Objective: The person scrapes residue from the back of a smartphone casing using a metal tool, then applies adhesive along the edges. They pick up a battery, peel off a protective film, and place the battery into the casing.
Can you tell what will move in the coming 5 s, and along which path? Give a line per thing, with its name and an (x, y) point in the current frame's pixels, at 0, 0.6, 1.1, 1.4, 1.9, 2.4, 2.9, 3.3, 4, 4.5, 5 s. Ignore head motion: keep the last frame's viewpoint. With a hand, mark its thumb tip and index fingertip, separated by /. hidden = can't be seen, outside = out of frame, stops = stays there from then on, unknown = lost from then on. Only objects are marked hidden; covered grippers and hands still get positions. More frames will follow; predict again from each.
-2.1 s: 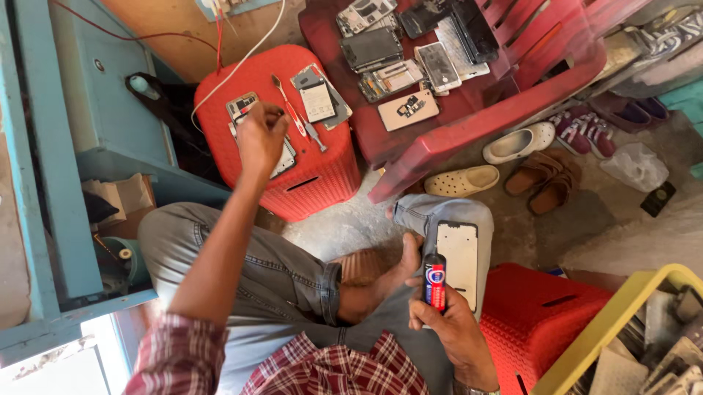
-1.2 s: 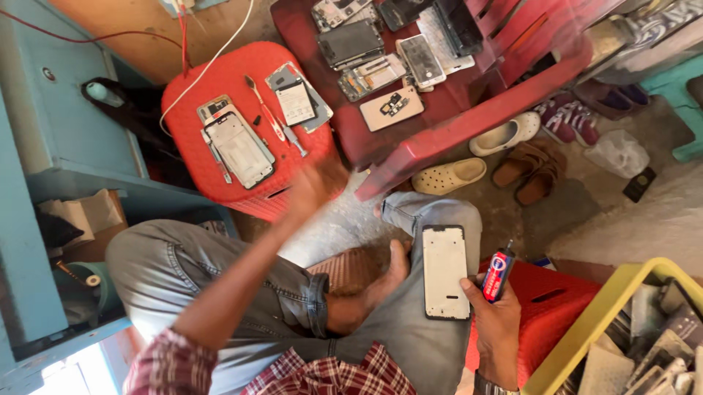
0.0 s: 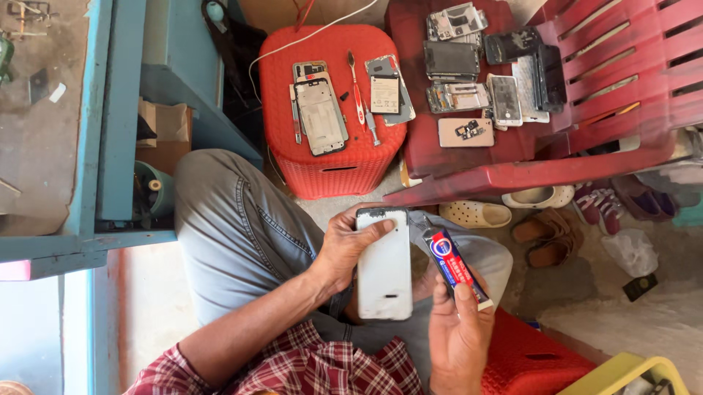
red and blue adhesive tube: (455, 267) (435, 261) (436, 257) (430, 258) (427, 258) (427, 261) (428, 261) (427, 262) (432, 263) stops
left hand: (388, 225)/(389, 220) (346, 195)/(386, 189) (328, 192)/(388, 192) (326, 193)/(387, 192) (326, 196)/(388, 194) (330, 198)/(389, 194) stops
right hand: (461, 286)/(463, 269) (435, 271)/(451, 254) (429, 268)/(451, 254) (425, 270)/(448, 256) (421, 270)/(444, 255) (417, 270)/(443, 256) (417, 272)/(444, 256) (417, 270)/(442, 254) (422, 271)/(449, 257) stops

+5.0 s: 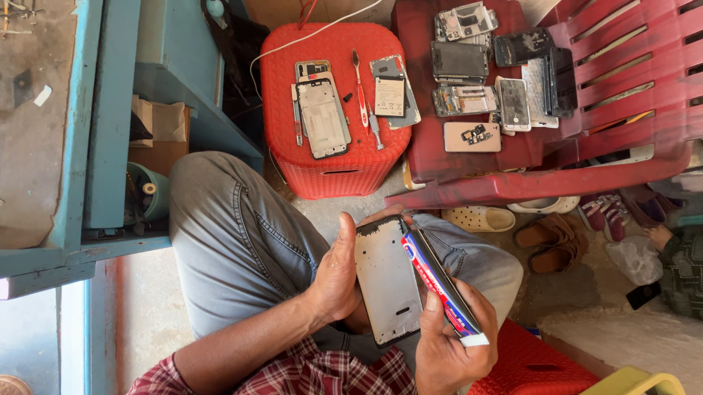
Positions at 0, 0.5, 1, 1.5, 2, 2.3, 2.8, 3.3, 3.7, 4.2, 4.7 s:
red and blue adhesive tube: (443, 286) (445, 291) (445, 298) (448, 304) (449, 308) (451, 312) (452, 318) (453, 325) (454, 328) (455, 333) (456, 337)
black-edged white phone casing: (388, 281) (389, 281) (387, 279) (388, 276) (388, 272) (388, 268) (385, 263) (378, 255) (377, 253) (373, 248) (366, 241)
left hand: (340, 214)/(400, 211) (342, 216)/(404, 213) (341, 214)/(400, 211) (340, 211)/(400, 206) (337, 209)/(397, 206) (335, 205)/(396, 199) (332, 200)/(391, 193) (324, 194)/(381, 186) (323, 193)/(381, 185) (315, 188)/(375, 179) (305, 183)/(364, 169)
right hand: (433, 291)/(461, 281) (435, 296)/(463, 286) (435, 302)/(464, 293) (437, 307)/(465, 300) (438, 313)/(465, 304) (441, 318)/(469, 309) (443, 323)/(470, 315) (444, 329)/(468, 322) (444, 332)/(470, 325) (444, 336)/(470, 327) (445, 340)/(471, 332)

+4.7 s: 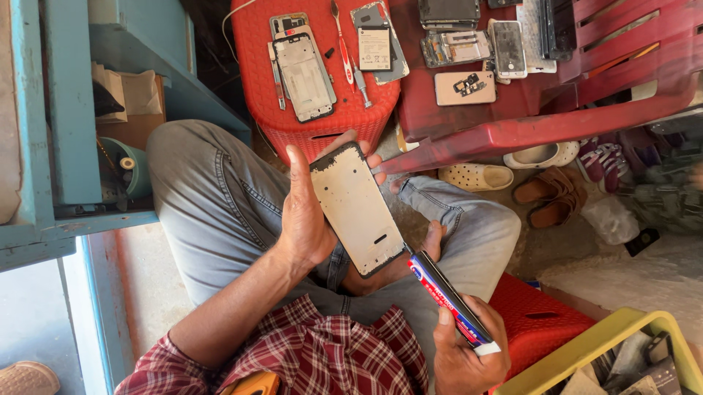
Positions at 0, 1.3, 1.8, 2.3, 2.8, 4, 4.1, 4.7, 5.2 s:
red and blue adhesive tube: (453, 302) (397, 201) (390, 198) (388, 200) (384, 201) (380, 204) (379, 204) (379, 206) (381, 212)
left hand: (286, 152)/(350, 135) (287, 142)/(364, 132) stops
right hand: (442, 305)/(468, 296) (395, 213)/(413, 190) (385, 210)/(407, 188) (382, 211)/(405, 189) (377, 213)/(400, 190) (372, 217)/(394, 190) (372, 216)/(392, 191) (372, 220)/(392, 196) (377, 226)/(392, 202)

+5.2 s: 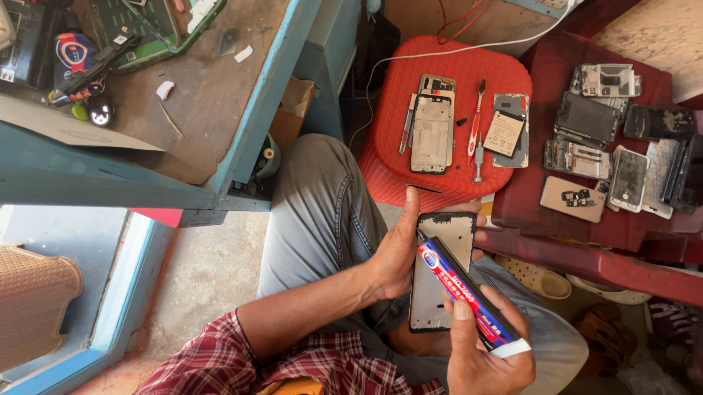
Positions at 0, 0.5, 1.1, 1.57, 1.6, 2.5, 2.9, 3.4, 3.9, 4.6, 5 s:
red and blue adhesive tube: (470, 294) (473, 294) (471, 292) (471, 296) (471, 296) (468, 316) (465, 328) (462, 352) (458, 369) (461, 379) (457, 371)
black-edged white phone casing: (442, 272) (442, 277) (442, 278) (442, 276) (442, 276) (439, 274) (438, 272) (436, 269) (433, 265) stops
left hand: (408, 189)/(476, 208) (407, 187)/(478, 210) (407, 188)/(480, 211) (408, 188)/(479, 210) (408, 188)/(478, 210) (409, 187)/(476, 211) (408, 186)/(473, 208) (403, 185)/(469, 203) stops
right hand: (462, 306)/(484, 289) (463, 306)/(492, 290) (460, 304)/(488, 287) (459, 306)/(484, 291) (460, 307)/(484, 291) (459, 326)/(481, 309) (454, 339)/(476, 324) (453, 359)/(473, 344) (448, 375)/(467, 359) (454, 392)/(475, 373) (451, 380)/(470, 364)

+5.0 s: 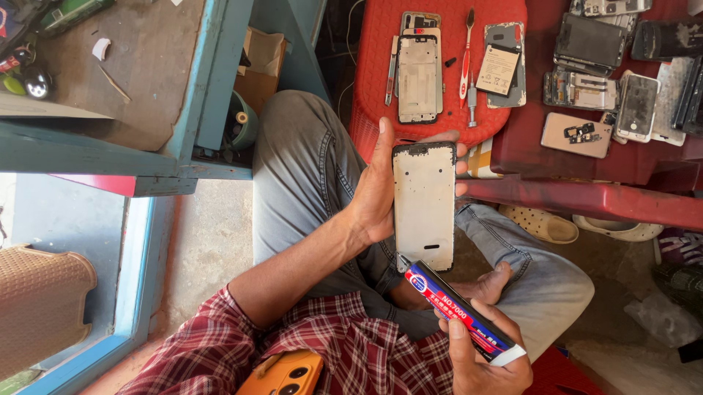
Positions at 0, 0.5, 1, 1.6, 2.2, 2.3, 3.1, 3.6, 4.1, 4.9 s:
red and blue adhesive tube: (461, 311) (461, 311) (460, 316) (461, 325) (498, 301) (495, 287) (498, 221) (496, 212) (488, 190) (525, 168)
black-edged white phone casing: (424, 207) (424, 208) (423, 208) (424, 204) (423, 205) (419, 211) (410, 241) (408, 254) (420, 336) (438, 247)
left hand: (380, 121)/(454, 135) (381, 120)/(456, 136) (381, 121)/(454, 136) (379, 118)/(455, 132) (368, 124)/(437, 124) (361, 130)/(429, 124) (315, 198)/(366, 196) (371, 192)/(417, 239) (386, 223)/(439, 268) (416, 193)/(463, 225)
right hand: (456, 320)/(474, 303) (455, 321)/(474, 304) (452, 326)/(471, 307) (452, 334)/(471, 314) (517, 324)/(502, 286) (509, 310)/(503, 280) (512, 244)/(496, 225) (513, 229)/(490, 212) (507, 211)/(499, 192) (535, 188)/(525, 175)

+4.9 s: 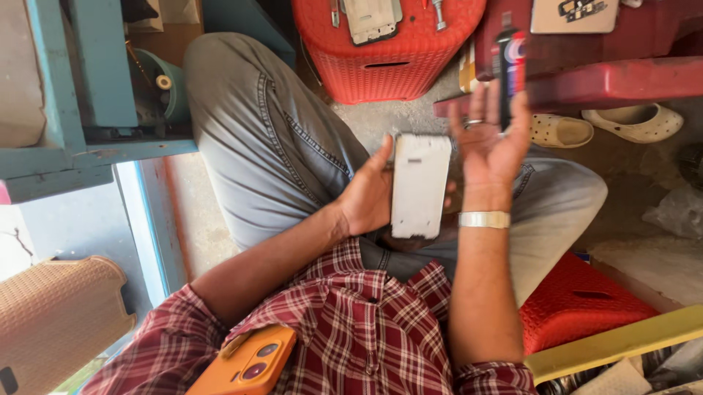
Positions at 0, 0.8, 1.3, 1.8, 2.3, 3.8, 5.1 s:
red and blue adhesive tube: (510, 77) (468, 141) (440, 143) (439, 142) (438, 143) (444, 142) (460, 142)
black-edged white phone casing: (420, 187) (397, 153) (399, 157) stops
left hand: (385, 132)/(446, 157) (356, 108)/(422, 121) (357, 112)/(422, 130) (359, 117)/(420, 131) (357, 116)/(420, 127) stops
right hand: (524, 97)/(512, 85) (479, 152)/(477, 135) (438, 152)/(455, 133) (435, 152)/(453, 133) (435, 152)/(453, 133) (437, 153)/(459, 133) (454, 150)/(476, 132)

